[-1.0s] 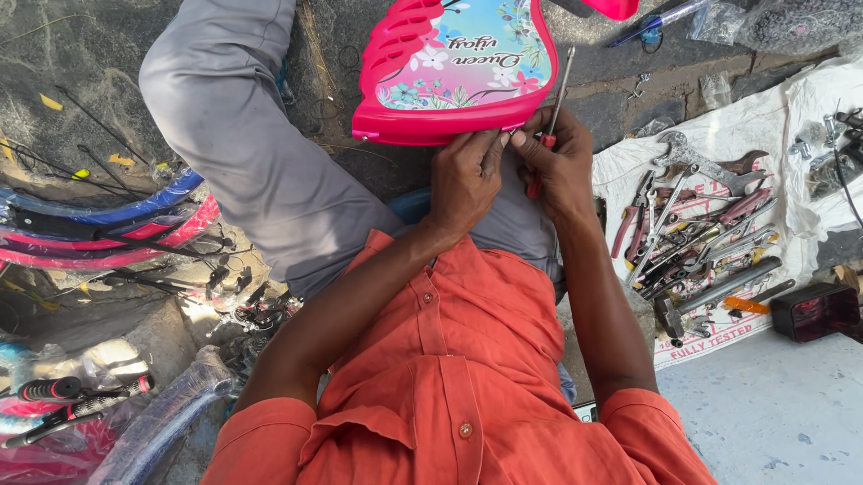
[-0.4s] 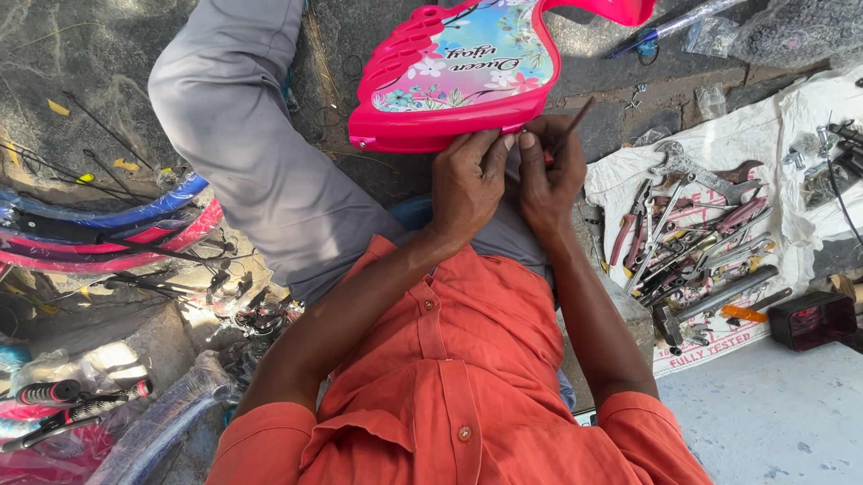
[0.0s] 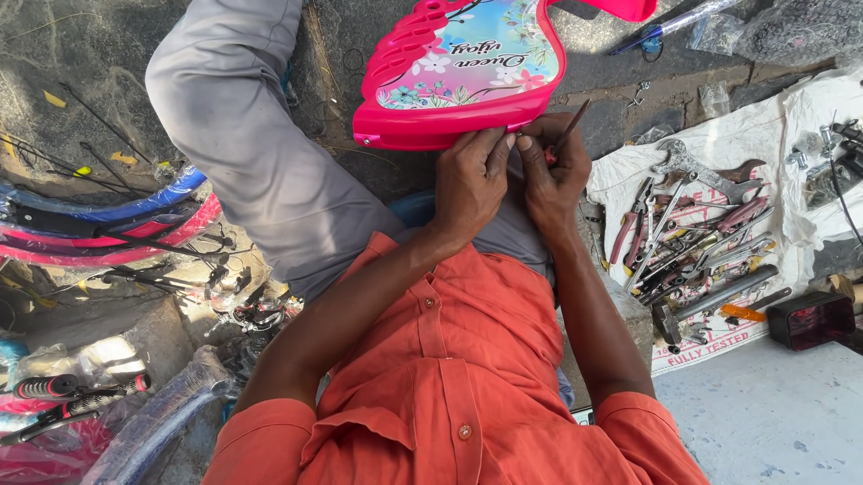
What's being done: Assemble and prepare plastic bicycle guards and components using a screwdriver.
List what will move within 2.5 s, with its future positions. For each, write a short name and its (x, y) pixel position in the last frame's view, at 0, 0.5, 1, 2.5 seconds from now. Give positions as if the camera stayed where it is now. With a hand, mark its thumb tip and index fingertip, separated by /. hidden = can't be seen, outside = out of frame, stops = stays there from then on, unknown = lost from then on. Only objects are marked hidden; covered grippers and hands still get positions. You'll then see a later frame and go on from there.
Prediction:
red-handled screwdriver: (554, 150) (557, 135) (564, 148) (552, 196)
right hand: (521, 137)/(530, 132) (518, 135)/(538, 130) (539, 162)/(554, 130) (542, 217)/(551, 193)

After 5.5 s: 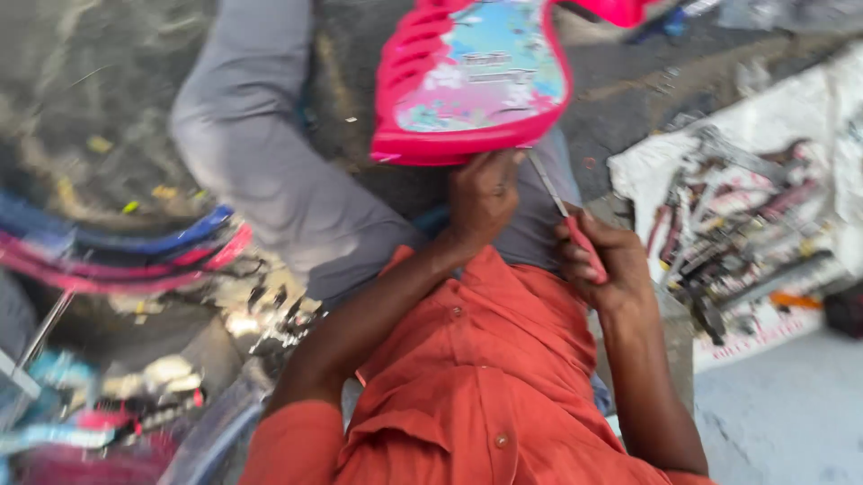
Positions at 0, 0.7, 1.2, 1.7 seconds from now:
pink plastic bicycle guard with floral sticker: (472, 78) (456, 84) (251, 192) (220, 368)
red-handled screwdriver: (566, 217) (536, 222) (507, 247) (485, 176)
left hand: (510, 156)/(517, 142) (506, 157)/(509, 146) (246, 233)/(242, 221) (180, 461)/(186, 447)
right hand: (579, 215)/(557, 209) (536, 228)/(541, 217) (514, 252)/(499, 232) (493, 181)/(480, 179)

